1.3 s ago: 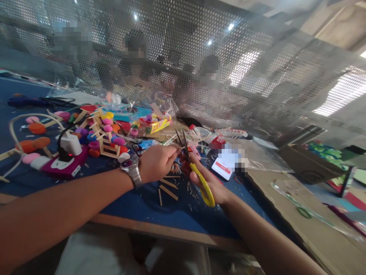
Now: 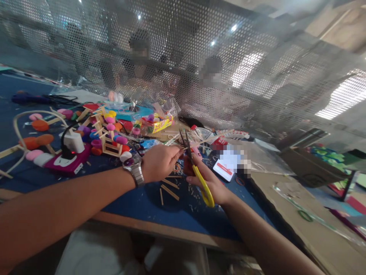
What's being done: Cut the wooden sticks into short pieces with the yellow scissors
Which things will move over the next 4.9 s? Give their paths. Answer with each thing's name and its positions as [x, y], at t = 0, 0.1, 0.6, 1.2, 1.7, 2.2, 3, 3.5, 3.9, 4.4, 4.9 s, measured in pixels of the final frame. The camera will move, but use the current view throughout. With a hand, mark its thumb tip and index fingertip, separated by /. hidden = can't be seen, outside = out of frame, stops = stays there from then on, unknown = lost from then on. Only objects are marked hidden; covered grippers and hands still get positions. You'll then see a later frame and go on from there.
right hand: [182, 178]/[178, 160] [181, 177]/[177, 159] [184, 174]/[179, 160] [183, 174]/[177, 155] [184, 172]/[178, 154] [186, 170]/[177, 156] [191, 168]/[181, 155] [190, 170]/[179, 156] [190, 170]/[179, 156] [186, 171]/[178, 161] [185, 168]/[179, 161]

